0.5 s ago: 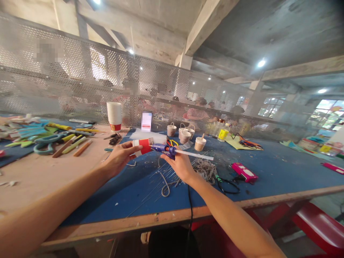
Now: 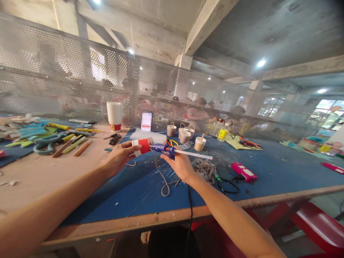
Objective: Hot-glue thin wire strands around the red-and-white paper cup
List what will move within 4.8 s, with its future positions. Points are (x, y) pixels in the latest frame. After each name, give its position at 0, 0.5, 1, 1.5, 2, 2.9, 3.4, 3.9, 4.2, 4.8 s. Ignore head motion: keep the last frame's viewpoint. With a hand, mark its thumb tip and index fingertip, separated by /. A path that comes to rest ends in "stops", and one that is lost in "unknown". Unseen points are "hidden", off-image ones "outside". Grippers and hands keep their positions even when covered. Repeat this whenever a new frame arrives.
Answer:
red-and-white paper cup: (142, 146) (141, 146) (141, 145) (141, 146) (142, 147) (144, 147) (144, 147) (146, 148) (146, 148) (149, 156)
blue hot glue gun: (165, 150) (165, 150) (165, 150) (165, 150) (167, 149) (176, 151) (178, 152) (181, 155) (181, 155) hidden
left hand: (144, 147)/(143, 144) (143, 145)/(142, 143) (142, 145)/(141, 143) (142, 145)/(141, 143) (144, 147)/(141, 145) (144, 148)/(142, 145) (145, 149)/(143, 146) (144, 148)/(144, 146) (146, 149)/(145, 147) (151, 154)/(150, 153)
right hand: (161, 155)/(164, 151) (161, 156)/(164, 152) (161, 156)/(164, 152) (162, 156)/(164, 152) (162, 154)/(164, 155) (172, 154)/(177, 157) (175, 156)/(184, 161) (150, 158)/(154, 158) (151, 159)/(153, 160) (157, 149)/(157, 149)

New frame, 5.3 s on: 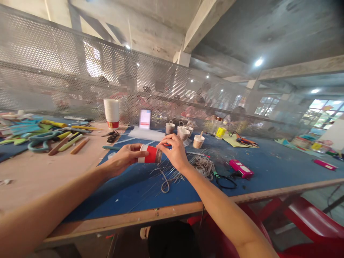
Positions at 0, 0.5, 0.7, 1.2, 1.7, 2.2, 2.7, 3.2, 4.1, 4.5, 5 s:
red-and-white paper cup: (150, 155) (150, 156) (150, 155) (150, 156) (150, 156) (151, 157) (151, 157) (151, 158) (149, 149) (147, 149) (144, 146)
left hand: (151, 153)/(151, 152) (151, 154)/(150, 153) (152, 155)/(150, 153) (151, 156)/(151, 154) (151, 157)/(150, 155) (152, 157)/(151, 155) (152, 158)/(151, 155) (152, 158)/(151, 156) (148, 148)/(148, 149) (146, 147)/(147, 147) (144, 145)/(145, 144)
right hand: (157, 145)/(158, 147) (157, 146)/(159, 148) (158, 147)/(159, 148) (158, 147)/(159, 149) (158, 148)/(160, 150) (158, 149)/(160, 151) (159, 149)/(161, 151) (160, 148)/(162, 151) (157, 146)/(158, 143) (156, 150)/(157, 151) (179, 152)/(185, 157)

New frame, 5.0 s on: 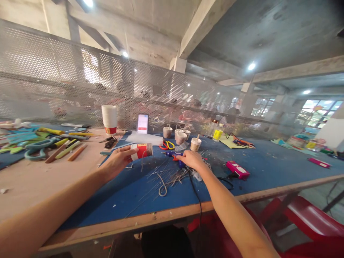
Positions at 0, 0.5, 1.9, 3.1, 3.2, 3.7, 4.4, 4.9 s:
blue hot glue gun: (176, 155) (176, 144) (163, 151) stops
right hand: (176, 155)/(183, 160) (177, 146)/(179, 153) (158, 157)/(160, 158) (159, 159)/(162, 158) stops

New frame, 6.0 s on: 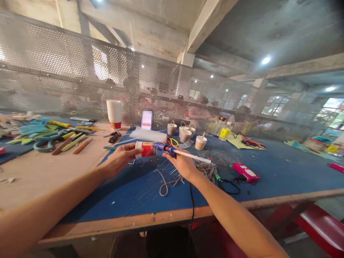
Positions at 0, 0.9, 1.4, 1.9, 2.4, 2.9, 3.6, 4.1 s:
blue hot glue gun: (167, 149) (166, 149) (166, 150) (165, 152) (178, 141) (175, 152) (179, 155) (179, 155)
right hand: (164, 155)/(167, 153) (164, 155)/(166, 152) (163, 156)/(166, 154) (162, 157)/(166, 157) (175, 143)/(176, 147) (172, 155)/(179, 160) (152, 156)/(146, 156) (151, 156)/(152, 159)

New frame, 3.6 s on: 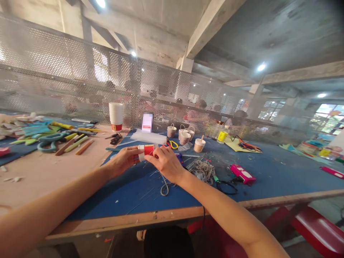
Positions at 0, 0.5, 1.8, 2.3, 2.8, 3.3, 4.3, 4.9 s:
red-and-white paper cup: (148, 152) (149, 154) (150, 158) (151, 159) stops
left hand: (146, 151)/(146, 151) (149, 153)/(148, 153) (149, 155)/(152, 156) (150, 156)/(152, 156) (150, 156)/(152, 156) (150, 157)/(153, 157) stops
right hand: (153, 158)/(147, 158) (153, 157)/(153, 161) (156, 148)/(157, 149) (157, 149)/(158, 150) (158, 149)/(159, 151) (158, 149)/(160, 152) (159, 152)/(161, 155) (159, 152)/(161, 156)

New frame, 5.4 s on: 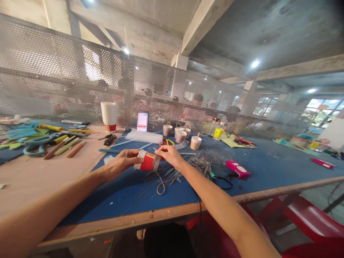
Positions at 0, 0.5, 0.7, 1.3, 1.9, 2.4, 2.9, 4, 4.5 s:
red-and-white paper cup: (147, 161) (147, 152) (147, 152) (145, 150) (144, 146) (143, 146) (139, 143) (140, 145) (140, 146)
blue hot glue gun: hidden hidden hidden (163, 150) (163, 150) (171, 154) (169, 146) (166, 146) (161, 153)
left hand: (146, 160)/(150, 158) (143, 155)/(146, 152) (143, 153)/(146, 151) (143, 153)/(146, 152) (142, 150)/(146, 148) (142, 149)/(144, 147) (137, 146)/(139, 144) (138, 148)/(139, 146) (140, 148)/(139, 146)
right hand: (154, 152)/(157, 155) (162, 140)/(155, 148) (153, 149)/(155, 146) (151, 152)/(151, 145) (170, 146)/(172, 151) (169, 158)/(180, 162) (171, 146)/(175, 152) (160, 151)/(160, 152) (157, 159)/(162, 158)

